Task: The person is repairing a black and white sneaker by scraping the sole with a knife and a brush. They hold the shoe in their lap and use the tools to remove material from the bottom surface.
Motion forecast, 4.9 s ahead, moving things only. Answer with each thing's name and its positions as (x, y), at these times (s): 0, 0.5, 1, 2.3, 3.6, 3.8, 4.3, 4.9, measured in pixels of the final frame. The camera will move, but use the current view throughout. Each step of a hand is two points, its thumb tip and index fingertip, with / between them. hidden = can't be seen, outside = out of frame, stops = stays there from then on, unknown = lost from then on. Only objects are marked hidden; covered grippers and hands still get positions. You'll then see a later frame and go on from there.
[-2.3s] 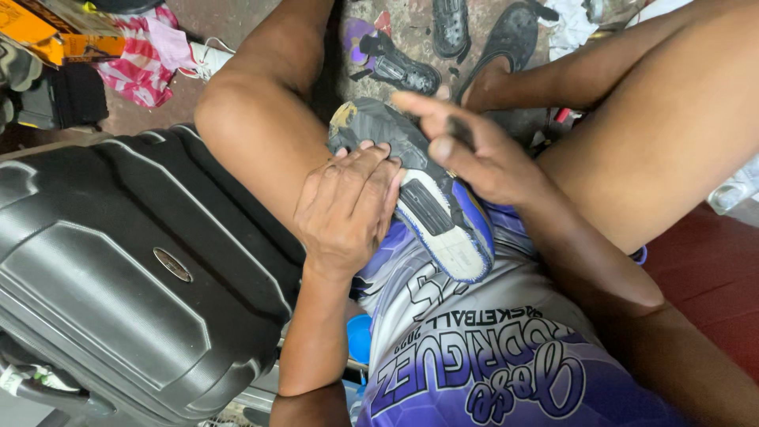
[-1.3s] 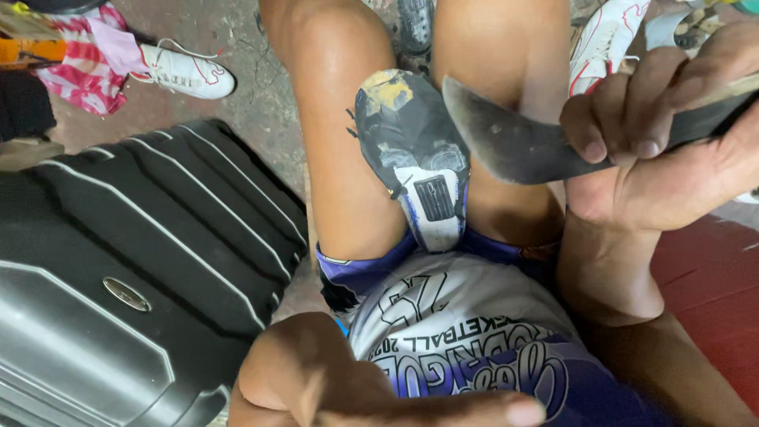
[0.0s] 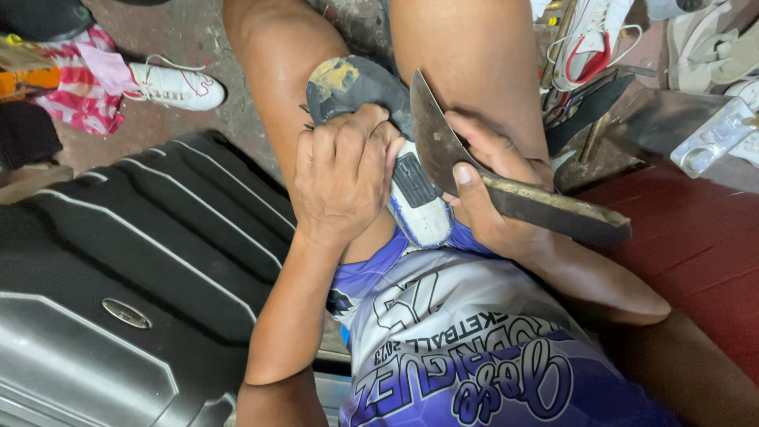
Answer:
black and white sneaker with blue trim: (391, 154) (387, 148) (395, 149) (384, 127) (389, 127) (388, 128) (384, 130) (388, 139)
curved knife with dark handle: (489, 185) (461, 163) (509, 160) (465, 158) (476, 151) (469, 149) (469, 128) (476, 143)
left hand: (394, 135)/(383, 118) (387, 129)/(376, 122) (403, 151)/(398, 125) (387, 103)/(377, 99) (377, 107)/(369, 99) (377, 107)/(368, 102) (371, 114)/(364, 104) (343, 86)/(331, 87)
right hand: (462, 166)/(455, 117) (431, 140)/(426, 90) (477, 139)/(479, 91) (441, 138)/(443, 81) (448, 138)/(454, 86) (440, 137)/(443, 90) (440, 110)/(439, 65) (456, 148)/(457, 103)

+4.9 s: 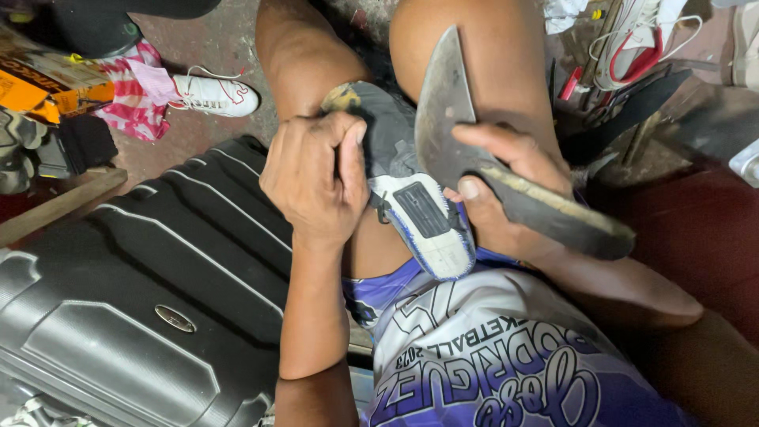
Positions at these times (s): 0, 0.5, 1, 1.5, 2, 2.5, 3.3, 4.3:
black and white sneaker with blue trim: (401, 178) (415, 170) (414, 172) (409, 169) stops
curved knife with dark handle: (492, 178) (517, 157) (486, 198) (464, 199) (526, 145) (479, 188) (460, 190) (466, 152)
left hand: (359, 119)/(347, 122) (420, 154)/(408, 124) (411, 140)/(398, 134) (405, 132)/(392, 131) (416, 180)/(373, 136) (398, 138)/(387, 134) (391, 130)/(380, 130) (383, 128)/(371, 131)
right hand: (472, 182)/(474, 136) (501, 162)/(494, 126) (456, 201)/(472, 170) (429, 192)/(445, 171) (496, 147)/(506, 128) (453, 195)/(468, 171) (427, 177)/(444, 157) (430, 157)/(451, 133)

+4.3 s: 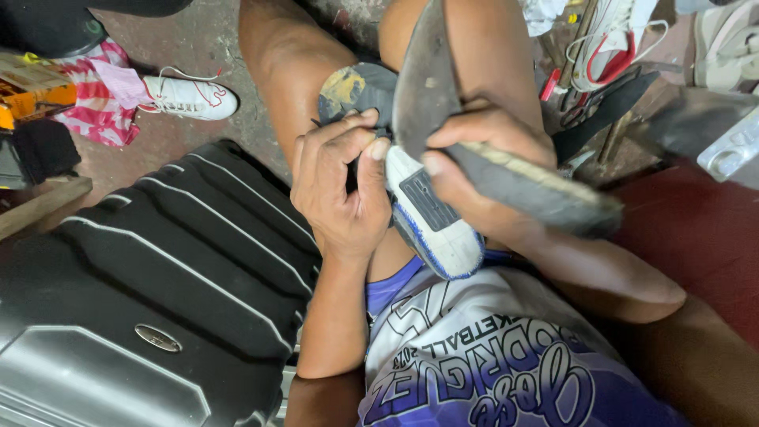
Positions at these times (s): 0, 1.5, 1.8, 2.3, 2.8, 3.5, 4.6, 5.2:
black and white sneaker with blue trim: (406, 171) (393, 184) (396, 184) (403, 185) (410, 182) (385, 189) (352, 118) (366, 109)
curved knife with dark handle: (465, 154) (462, 181) (465, 169) (469, 170) (476, 167) (551, 143) hidden hidden
small black rubber scrap: hidden (273, 126) (311, 103) (320, 102) stops
left hand: (381, 132)/(369, 135) (270, 130)/(276, 122) (396, 182)/(352, 141) (384, 162)/(357, 125) (380, 148)/(353, 125) (366, 197)/(323, 175) (304, 94)/(304, 81) (297, 89)/(320, 70)
right hand: (429, 160)/(450, 135) (435, 182)/(448, 165) (440, 178)/(453, 156) (439, 176)/(448, 153) (446, 174)/(458, 151) (559, 167)/(533, 116) (534, 14)/(523, 25) (509, 100)/(516, 115)

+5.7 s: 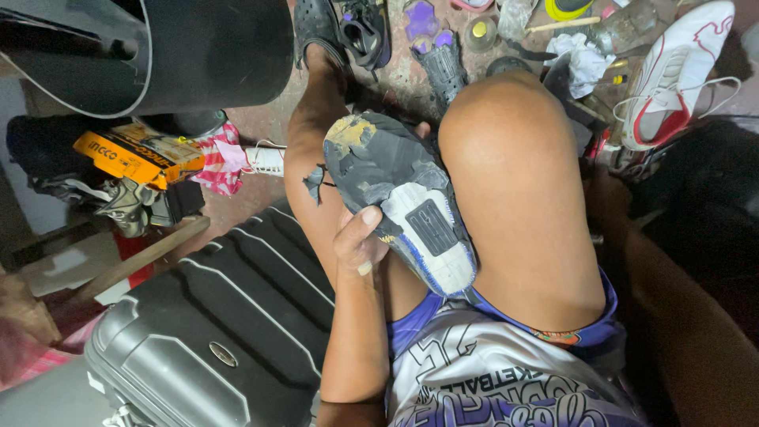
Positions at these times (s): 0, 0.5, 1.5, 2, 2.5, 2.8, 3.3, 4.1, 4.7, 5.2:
black and white sneaker with blue trim: (403, 202) (396, 215) (402, 223) (397, 225) (402, 229) (400, 223) (394, 224) (393, 214) (395, 222) (394, 221)
screwdriver with black and yellow handle: hidden hidden (521, 271) (474, 275) (481, 287) (478, 273) (468, 276) (459, 265) (462, 285) (468, 277)
left hand: (369, 209)/(383, 155) (310, 177)/(356, 121) (309, 179)/(371, 123) (320, 184)/(372, 131) (308, 182)/(373, 133) (305, 185)/(371, 134) (317, 180)/(373, 143) (325, 185)/(360, 132) (318, 197)/(358, 139) (327, 204)/(360, 147)
right hand: (567, 176)/(576, 183) (583, 180)/(591, 180) (538, 297)/(510, 247) (483, 288)/(465, 249) (493, 292)/(463, 251) (488, 291)/(461, 251) (476, 276)/(446, 242) (462, 284)/(444, 244) (475, 297)/(450, 249) (472, 294)/(448, 250)

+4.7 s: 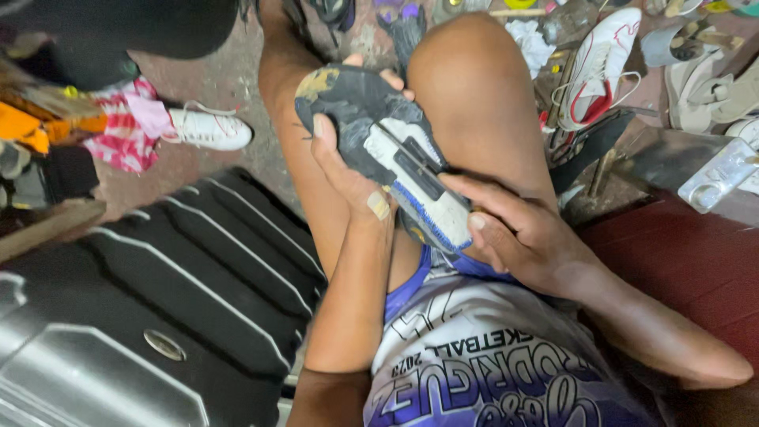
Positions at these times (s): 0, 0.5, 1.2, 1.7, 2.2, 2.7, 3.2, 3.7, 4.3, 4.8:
screwdriver with black and yellow handle: (467, 204) (468, 202) (487, 212) (474, 209) (463, 210) (481, 208) (454, 204) (478, 200) (471, 204) (471, 187)
left hand: (313, 121)/(357, 64) (324, 127)/(357, 75) (321, 144)/(359, 80) (318, 138)/(346, 81) (320, 125)/(350, 74) (322, 128)/(355, 74) (315, 125)/(346, 73) (318, 124)/(355, 70) (309, 125)/(345, 64) (311, 128)/(349, 71)
right hand: (481, 213)/(455, 170) (473, 217)/(447, 178) (493, 222)/(470, 175) (480, 236)/(460, 181) (469, 225)/(449, 189) (493, 218)/(466, 170) (457, 217)/(438, 175) (487, 211)/(464, 164) (474, 203)/(444, 165) (477, 203)/(452, 160)

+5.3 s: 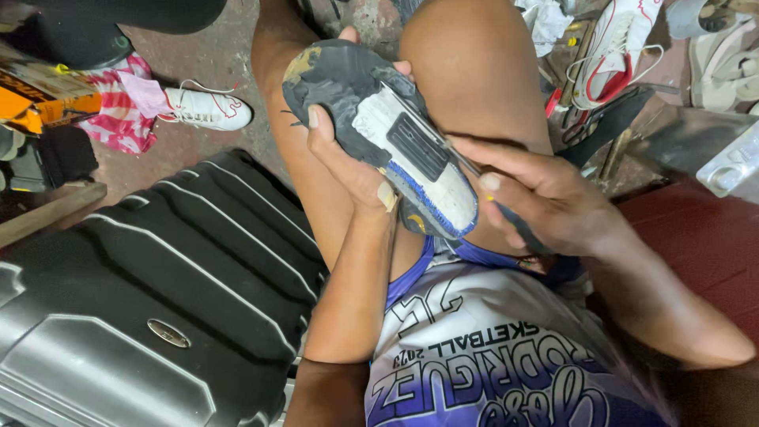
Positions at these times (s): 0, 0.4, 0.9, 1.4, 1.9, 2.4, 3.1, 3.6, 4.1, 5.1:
black and white sneaker with blue trim: (385, 133) (386, 134) (394, 133) (394, 130) (395, 131) (394, 131) (386, 141) (384, 160) (401, 147) (389, 119)
screwdriver with black and yellow handle: (484, 190) (486, 181) (470, 180) (489, 182) (459, 133) (487, 175) (474, 191) (548, 295) hidden hidden
left hand: (304, 108)/(350, 44) (305, 112)/(350, 40) (320, 91)/(373, 29) (312, 105)/(364, 34) (326, 110)/(379, 62) (288, 112)/(386, 34) (300, 98)/(390, 37) (285, 109)/(385, 43) (321, 82)/(426, 37) (277, 80)/(398, 19)
right hand: (486, 186)/(454, 145) (498, 191)/(470, 145) (471, 189)/(448, 146) (502, 199)/(476, 146) (466, 143)/(448, 85) (509, 197)/(468, 147) (479, 180)/(433, 162) (521, 312)/(520, 237) (460, 359)/(430, 304) (515, 87)/(513, 60)

